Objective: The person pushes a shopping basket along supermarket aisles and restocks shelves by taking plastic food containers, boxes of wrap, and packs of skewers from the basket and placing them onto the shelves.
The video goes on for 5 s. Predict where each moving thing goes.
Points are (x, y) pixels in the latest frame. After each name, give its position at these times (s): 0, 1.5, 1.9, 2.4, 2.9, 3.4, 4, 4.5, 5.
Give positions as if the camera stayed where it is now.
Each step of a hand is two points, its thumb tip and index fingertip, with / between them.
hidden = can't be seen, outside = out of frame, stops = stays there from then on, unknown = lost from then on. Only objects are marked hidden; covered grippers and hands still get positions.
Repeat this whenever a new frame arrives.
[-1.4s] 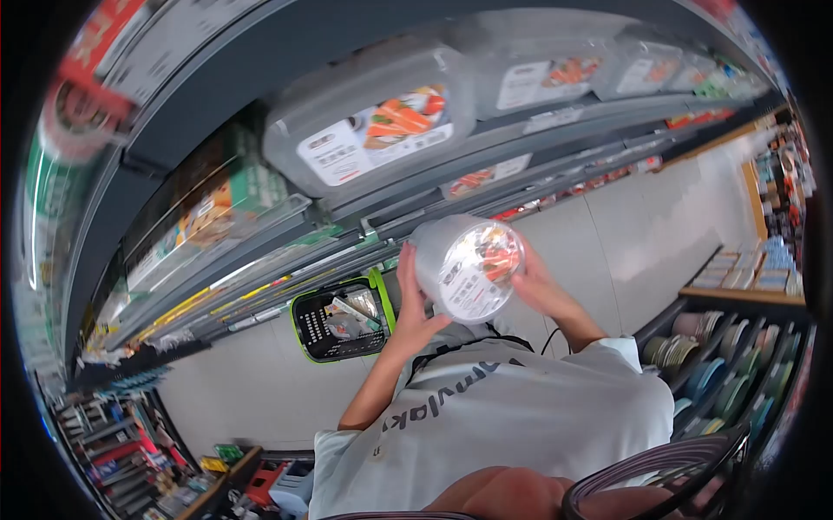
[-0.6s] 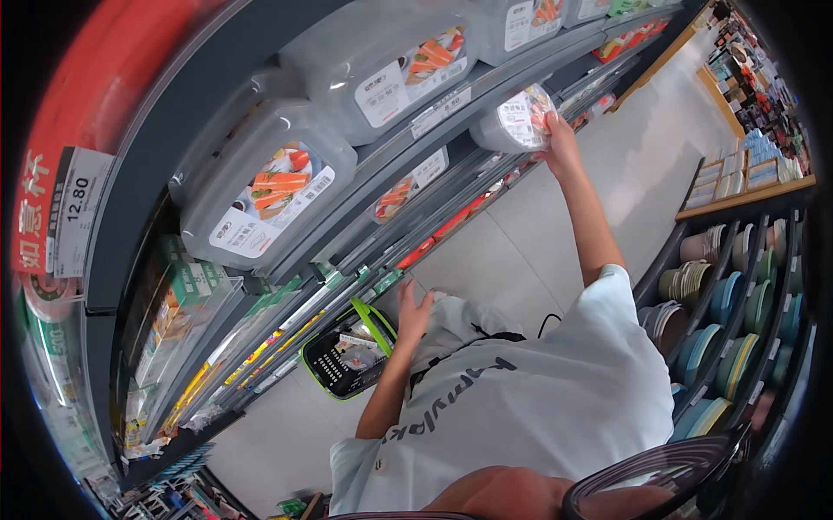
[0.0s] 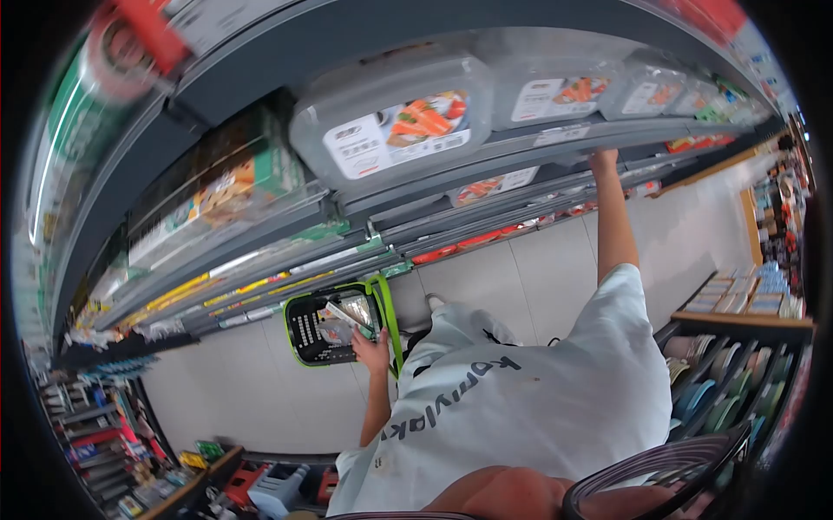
black shopping basket with green handle: (335, 324) (300, 357) (296, 365) (283, 370) (258, 378) (226, 370) (210, 368) (196, 379) (188, 381)
left hand: (382, 329)/(361, 325) (351, 390)/(359, 389) (323, 390)/(336, 390) (295, 408)/(307, 410) (281, 416)/(290, 416) (261, 396)/(274, 404) (246, 396)/(257, 402) (222, 416)/(231, 420) (209, 421)/(217, 422)
right hand: (600, 130)/(600, 129) (357, 343)/(354, 341) (313, 352)/(315, 347) (286, 358)/(286, 356) (265, 373)/(266, 369) (258, 345)/(260, 343) (237, 349)/(239, 350) (214, 377)/(216, 375) (201, 383)/(204, 381)

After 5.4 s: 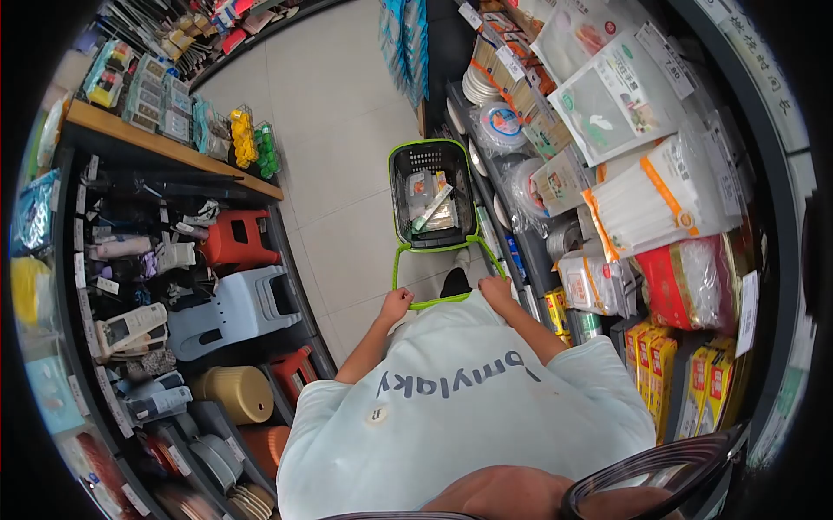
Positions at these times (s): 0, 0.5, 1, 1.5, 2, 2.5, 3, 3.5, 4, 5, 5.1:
black shopping basket with green handle: (432, 196) (429, 161) (414, 143) (412, 150) (422, 165) (416, 155) stops
pack of bamboo skewers: (439, 217) (439, 217) (439, 217) (439, 217) (439, 217) (439, 217) (443, 208) (437, 200) (428, 198) (424, 177) (424, 177)
left hand: (413, 294)/(409, 298) (415, 252)/(407, 254) (398, 221)/(394, 225) (407, 196)/(403, 198) (411, 191)/(407, 190) (417, 190)/(415, 189) (421, 187)/(418, 187) (417, 188)/(417, 186) (415, 189)/(413, 185) (416, 205)/(413, 201) (415, 204)/(413, 201)
right hand: (484, 287)/(484, 289) (484, 261)/(480, 256) (462, 234)/(456, 231) (445, 202)/(447, 197) (435, 207)/(437, 207) (437, 184)/(442, 182) (431, 188)/(438, 183) (432, 175)/(432, 176) (429, 177)/(429, 176) (447, 207)/(449, 204) (450, 208)/(452, 206)

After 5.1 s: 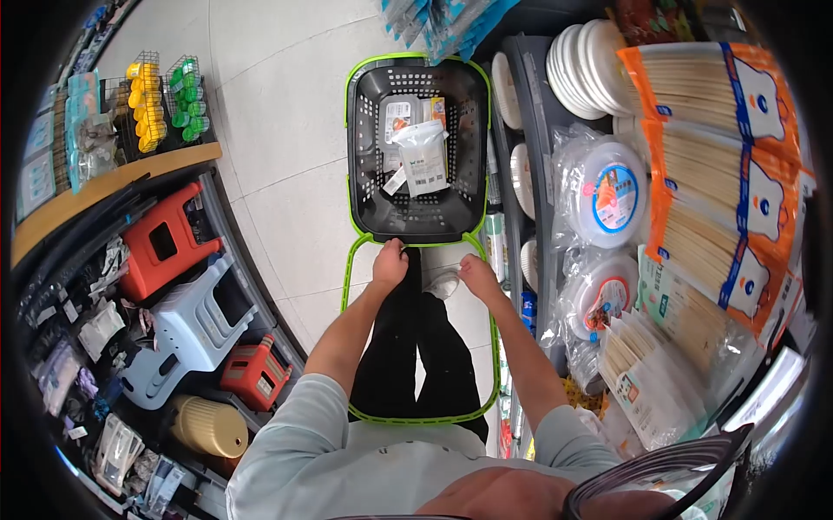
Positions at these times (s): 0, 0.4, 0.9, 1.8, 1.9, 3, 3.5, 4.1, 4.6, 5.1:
black shopping basket with green handle: (418, 151) (418, 146) (418, 146) (418, 146) (418, 146) (455, 306) (448, 290) (443, 283) (440, 289) (446, 289)
pack of bamboo skewers: (423, 159) (423, 159) (430, 157) (425, 467) (426, 485) (599, 444) (649, 368) (645, 347) (678, 329) (676, 344)
left hand: (403, 254)/(400, 246) (402, 189)/(395, 181) (419, 154)/(413, 151) outside outside/(402, 506) (423, 448)/(412, 433) (415, 441)/(402, 424) (417, 442)/(405, 423) (415, 443)/(403, 423) (415, 437)/(397, 420)
right hand: (460, 274)/(463, 267) (436, 249)/(441, 244) (423, 251)/(432, 240) (458, 491)/(467, 473) (463, 510)/(473, 492) (626, 481)/(629, 457) (674, 421)/(682, 392) (684, 401)/(695, 382) (701, 386)/(696, 371) (435, 426)/(439, 413)

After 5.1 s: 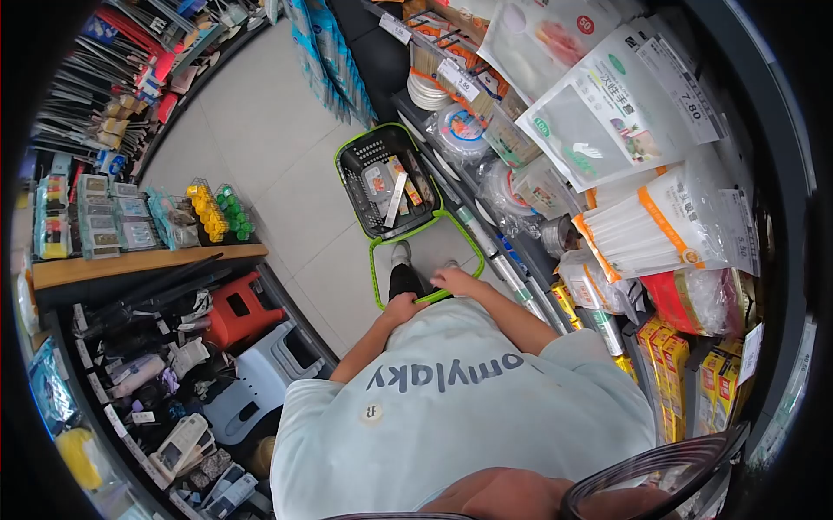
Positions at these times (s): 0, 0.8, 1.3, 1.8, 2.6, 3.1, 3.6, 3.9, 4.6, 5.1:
black shopping basket with green handle: (388, 183) (405, 211) (393, 238) (381, 267) (420, 278) (459, 288) (470, 306) (467, 318) (469, 357) (493, 361)
left hand: (427, 305)/(415, 305) (448, 323)/(436, 321) (426, 349)/(417, 347) (404, 386)/(394, 381) (459, 395)/(447, 392) (503, 397)/(496, 391) (499, 402)/(494, 395) (491, 415)/(486, 408) (482, 450)/(480, 444) (515, 443)/(512, 435)
right hand: (433, 283)/(437, 282) (464, 301)/(474, 301) (448, 332)/(459, 330) (425, 376)/(437, 372) (481, 388)/(490, 374) (534, 386)/(538, 369) (535, 399)/(539, 385) (521, 410)/(528, 397) (515, 443)/(520, 432) (547, 439)/(550, 426)

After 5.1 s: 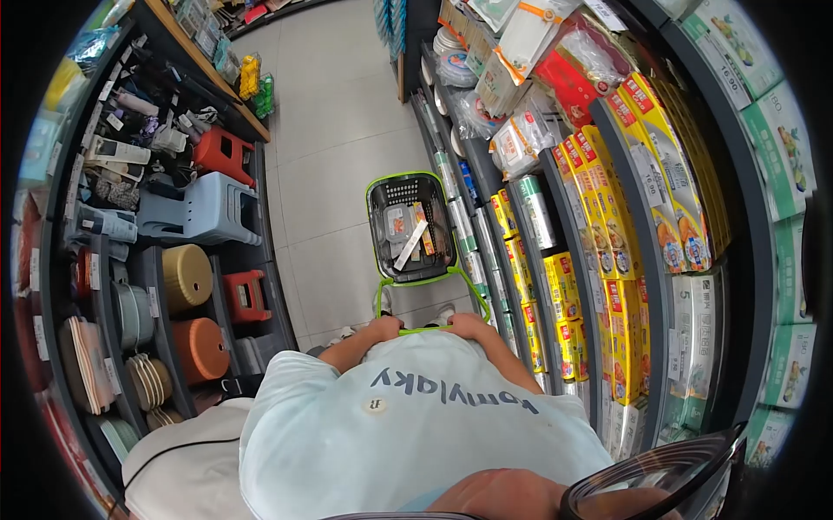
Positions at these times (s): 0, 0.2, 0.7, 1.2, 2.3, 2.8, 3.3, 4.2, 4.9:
black shopping basket with green handle: (411, 229) (420, 238) (438, 249) (442, 247) (433, 236) stops
white and green PE cling wrap box: (410, 244) (410, 244) (410, 244) (410, 244) (410, 244) (410, 244) (410, 244) (405, 216) (432, 209)
left hand: (401, 337)/(402, 330) (418, 342)/(419, 338) (431, 352)/(431, 347) (424, 349)/(419, 339) (455, 308)/(449, 306) (434, 298)/(432, 297) (429, 287)/(429, 286) (425, 292)/(423, 292) (426, 279)/(423, 274)
right hand: (441, 331)/(451, 325) (458, 337)/(467, 331) (473, 348)/(480, 344) (463, 344)/(471, 335) (482, 303)/(485, 309) (439, 255)/(443, 257) (441, 237)/(445, 229) (436, 236)/(438, 235) (461, 250)/(467, 242)

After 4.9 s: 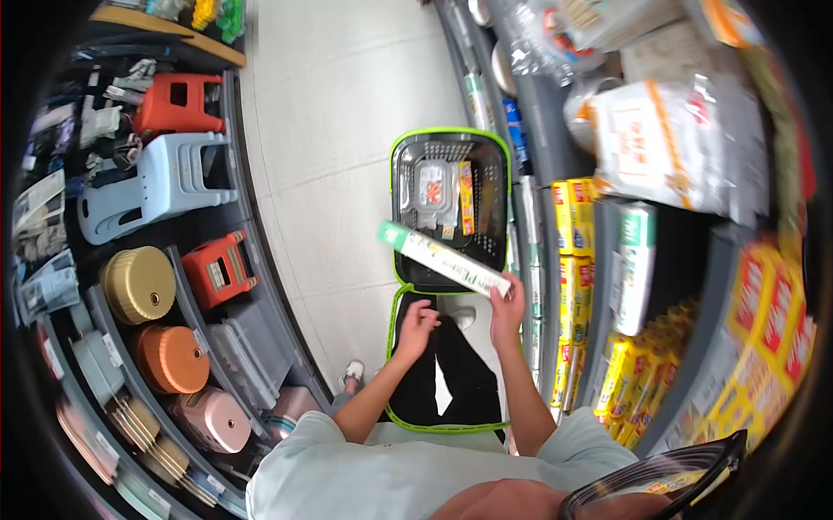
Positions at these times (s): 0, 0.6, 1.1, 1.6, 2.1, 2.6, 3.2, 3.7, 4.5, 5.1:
white and green PE cling wrap box: (446, 260) outside outside outside outside outside outside outside outside outside
right hand: (493, 290)/(504, 274) outside unknown

